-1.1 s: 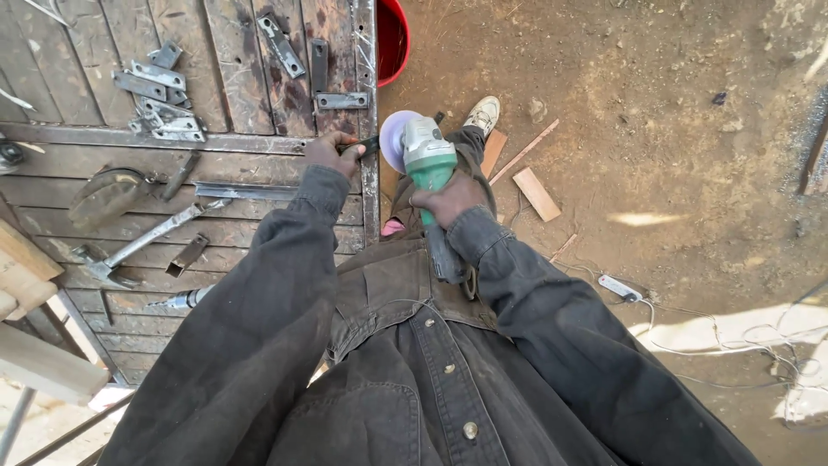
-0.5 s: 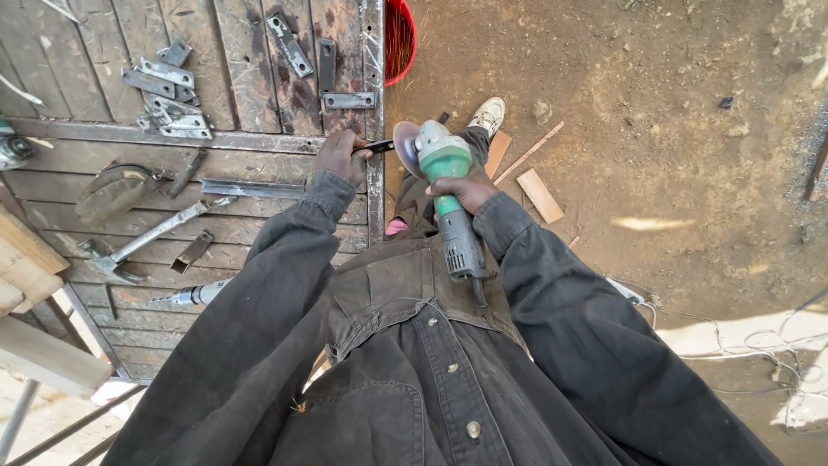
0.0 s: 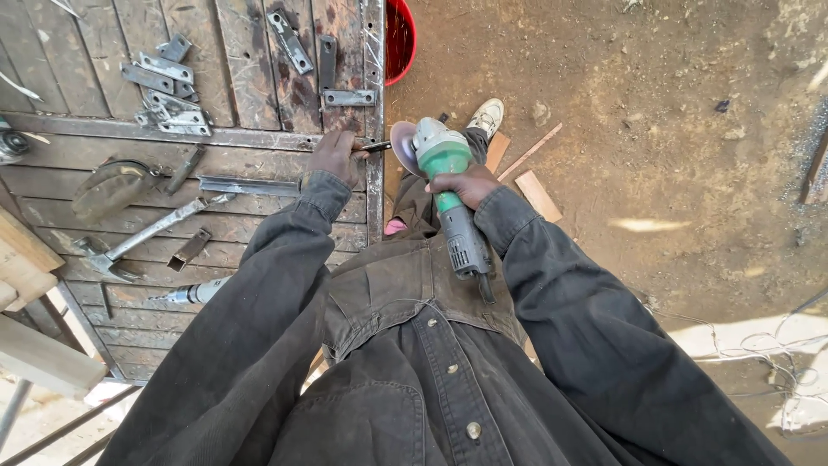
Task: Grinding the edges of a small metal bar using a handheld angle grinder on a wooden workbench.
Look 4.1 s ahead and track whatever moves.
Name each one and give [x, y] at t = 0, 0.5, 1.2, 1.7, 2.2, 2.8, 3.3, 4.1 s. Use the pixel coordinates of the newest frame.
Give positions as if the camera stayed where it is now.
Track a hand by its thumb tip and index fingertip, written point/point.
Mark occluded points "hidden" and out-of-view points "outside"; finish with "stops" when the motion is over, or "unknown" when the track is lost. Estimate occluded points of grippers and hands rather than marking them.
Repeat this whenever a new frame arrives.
green and grey angle grinder: [448, 181] [448, 182] [454, 188] [453, 188] [433, 210] [444, 177] [447, 183] [454, 192]
left hand: [370, 153]/[358, 148] [355, 148]/[355, 148] [365, 150]/[352, 143] [360, 149]/[348, 130] [359, 154]/[353, 150] stops
right hand: [425, 191]/[440, 182] [425, 194]/[443, 185] [429, 196]/[452, 183] [429, 196]/[451, 179] [402, 223]/[434, 218] [416, 185]/[447, 173] [426, 184]/[447, 169] [439, 192]/[439, 196]

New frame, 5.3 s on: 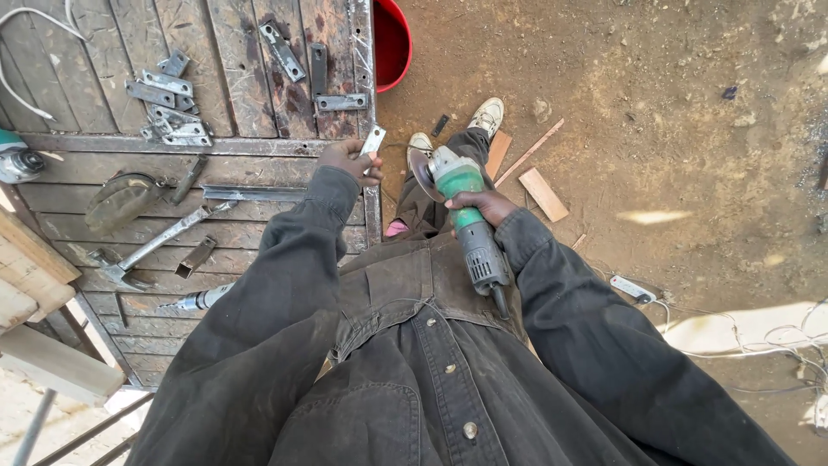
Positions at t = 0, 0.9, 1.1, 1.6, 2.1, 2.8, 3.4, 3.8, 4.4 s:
green and grey angle grinder: [464, 203] [438, 188] [436, 202] [436, 193] [441, 195] [446, 187] [455, 203] [437, 185] [438, 192]
small flat metal bar with holes: [370, 146] [369, 153] [369, 155] [364, 159] [367, 158] [366, 164] [366, 156] stops
left hand: [374, 154]/[371, 147] [365, 159]/[364, 162] [366, 160]/[364, 162] [367, 161]/[356, 155] [369, 163]/[354, 160] [356, 164]/[356, 167] [355, 151]/[361, 145] [361, 157]/[355, 150] [363, 156]/[357, 152]
right hand: [445, 207]/[451, 206] [419, 193]/[438, 191] [412, 205]/[430, 207] [421, 196]/[434, 197] [420, 196]/[426, 194] [423, 190]/[438, 185] [431, 203]/[448, 197] [413, 193]/[432, 187] [416, 205]/[433, 201]

